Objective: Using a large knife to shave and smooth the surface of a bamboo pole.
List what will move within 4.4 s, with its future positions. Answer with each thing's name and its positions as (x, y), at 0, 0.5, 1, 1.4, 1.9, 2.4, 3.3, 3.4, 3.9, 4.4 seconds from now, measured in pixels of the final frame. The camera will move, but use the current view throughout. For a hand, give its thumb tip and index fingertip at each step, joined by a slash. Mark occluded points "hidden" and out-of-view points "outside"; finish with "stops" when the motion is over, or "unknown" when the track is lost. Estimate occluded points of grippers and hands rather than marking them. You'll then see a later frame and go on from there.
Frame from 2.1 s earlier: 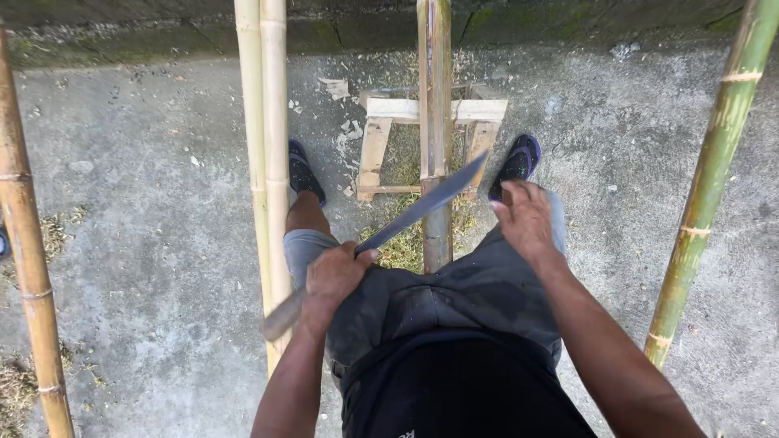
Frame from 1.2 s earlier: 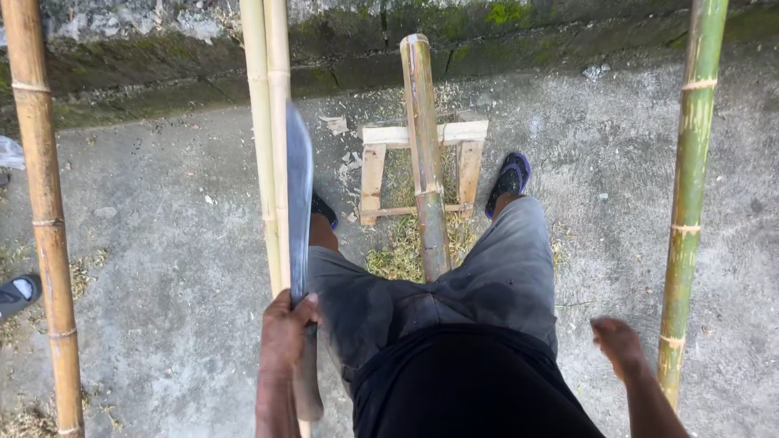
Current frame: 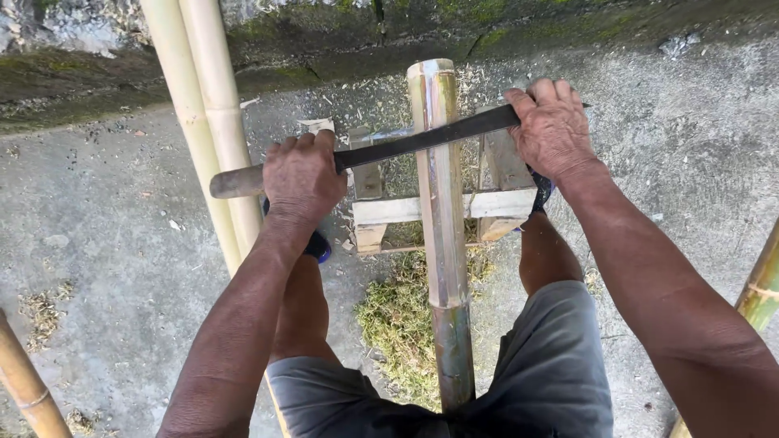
large machete with wooden handle: (399, 146) (404, 134) (401, 106) (410, 107) (418, 73) (398, 78) (436, 111) (432, 82) (442, 99) (451, 68)
left hand: (332, 162)/(323, 160) (345, 165)/(311, 148) (327, 102)/(321, 106) (331, 112)/(318, 118) (332, 93)/(329, 89) (325, 94)/(318, 96) (347, 120)/(342, 107) (351, 117)/(345, 102) (366, 123)/(359, 100) (369, 128)/(356, 115)
right hand: (507, 128)/(508, 93) (502, 115)/(501, 97) (523, 89)/(512, 76) (522, 94)/(514, 77) (496, 125)/(543, 79) (424, 235)/(462, 203) (423, 234)/(464, 198) (423, 237)/(466, 199) (423, 231)/(460, 196) (426, 237)/(468, 200)

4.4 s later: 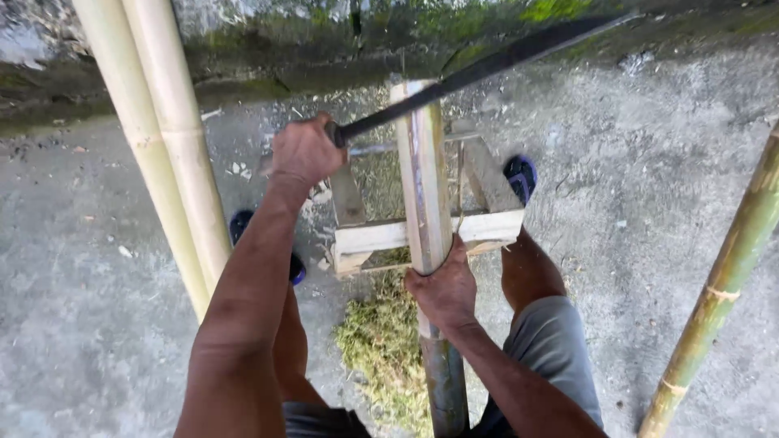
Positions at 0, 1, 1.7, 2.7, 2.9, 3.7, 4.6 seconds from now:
large machete with wooden handle: (426, 97) (419, 96) (412, 107) (365, 99) (378, 131) (367, 132) (382, 122)
left hand: (343, 160)/(329, 146) (358, 164)/(342, 146) (323, 133)/(320, 134) (294, 129)/(287, 122) (314, 153)/(303, 150) (327, 140)/(308, 136) (318, 152)/(309, 155)
right hand: (409, 275)/(449, 234) (416, 267)/(453, 230) (416, 272)/(457, 233) (417, 270)/(460, 230) (419, 268)/(464, 229) stops

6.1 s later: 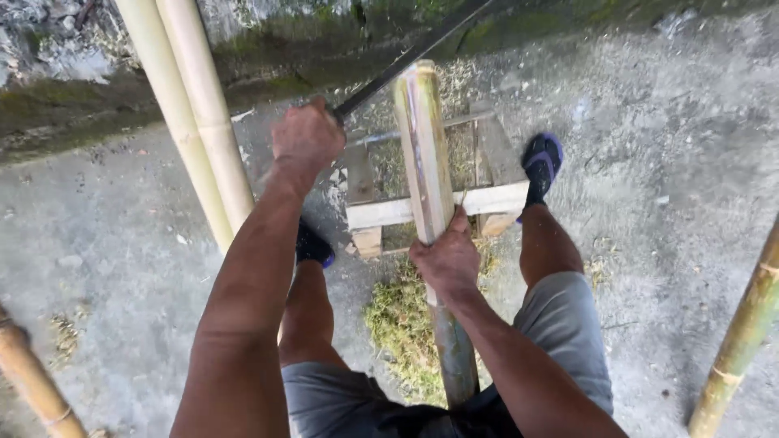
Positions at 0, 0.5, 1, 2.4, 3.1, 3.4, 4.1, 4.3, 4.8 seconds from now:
large machete with wooden handle: (380, 82) (418, 114) (406, 80) (402, 85) (401, 91) (403, 86) (408, 85) (406, 84) (413, 75)
left hand: (329, 129)/(323, 123) (346, 141)/(339, 137) (358, 140)/(343, 127) (332, 110)/(330, 109) (338, 113)/(329, 104) (337, 114)/(332, 114) stops
right hand: (420, 242)/(458, 207) (412, 245)/(458, 206) (414, 246)/(461, 208) (464, 61)/(481, 26) (470, 71)/(485, 33) (465, 67)/(484, 30) (468, 61)/(486, 20) (464, 53)/(486, 9) (466, 49)/(493, 6)

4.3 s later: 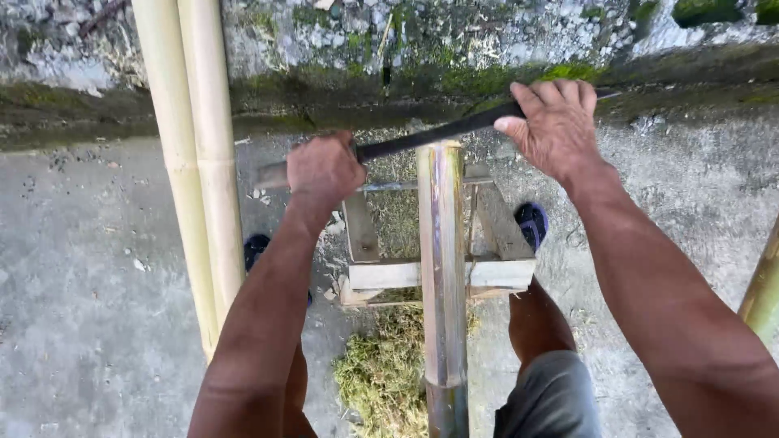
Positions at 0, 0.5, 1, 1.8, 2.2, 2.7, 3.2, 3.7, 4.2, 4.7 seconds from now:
large machete with wooden handle: (430, 136) (439, 129) (439, 125) (443, 117) (444, 132) (442, 128) (444, 132) (443, 135) (419, 123) (438, 133)
left hand: (352, 149)/(346, 142) (351, 155)/(349, 147) (356, 163)/(348, 157) (365, 177)/(350, 158) (369, 182)/(357, 162) (365, 179)/(354, 167) (367, 185)/(354, 166) (363, 203)/(354, 184) (352, 156)/(343, 154) (362, 154)/(357, 153)
right hand: (499, 120)/(520, 77) (502, 116)/(528, 76) (490, 113)/(522, 66) (482, 121)/(513, 79) (480, 120)/(515, 72) (481, 123)/(511, 75) (483, 123)/(509, 76) (479, 143)/(548, 71) (421, 233)/(481, 194) (416, 237)/(478, 196)

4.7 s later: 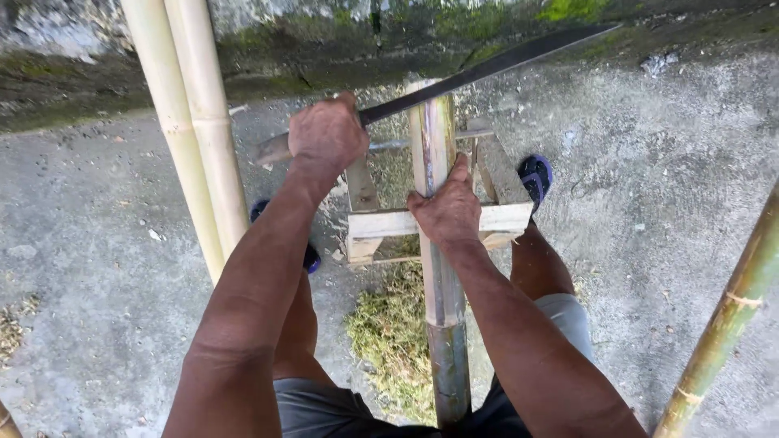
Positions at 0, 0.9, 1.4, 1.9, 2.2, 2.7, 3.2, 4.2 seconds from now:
large machete with wooden handle: (428, 92) (428, 89) (442, 83) (453, 95) (467, 100) (442, 81) (465, 113) (460, 98)
left hand: (354, 118)/(349, 117) (355, 122)/(349, 120) (361, 128)/(355, 117) (361, 124)/(357, 120) (366, 130)/(360, 123) (360, 128)/(356, 117) (376, 129)/(363, 117) (365, 134)/(357, 121)

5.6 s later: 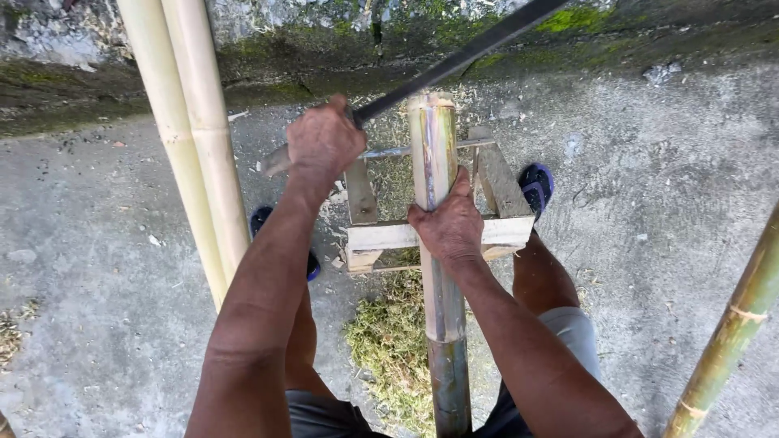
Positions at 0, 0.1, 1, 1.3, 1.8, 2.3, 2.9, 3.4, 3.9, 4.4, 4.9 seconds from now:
large machete with wooden handle: (426, 78) (450, 96) (396, 115) (392, 113) (388, 113) (386, 111) (398, 107) (395, 115) (399, 115) (387, 121) (373, 115)
left hand: (351, 130)/(343, 122) (360, 142)/(352, 129) (326, 129)/(324, 120) (325, 130)/(322, 115) (327, 134)/(325, 128) (327, 119)/(324, 125) (331, 135)/(327, 127) (333, 133)/(328, 129) (329, 142)/(325, 136) (327, 128)/(326, 118) (328, 116)/(317, 122)
right hand: (413, 210)/(469, 167) (411, 210)/(469, 166) (484, 116)/(498, 74) (479, 106)/(489, 80) (484, 111)/(483, 89) (481, 112)/(486, 86) (480, 93)/(488, 76) (476, 104)/(483, 79) (471, 106)/(483, 71) (472, 113)/(479, 87) (469, 133)/(464, 100)

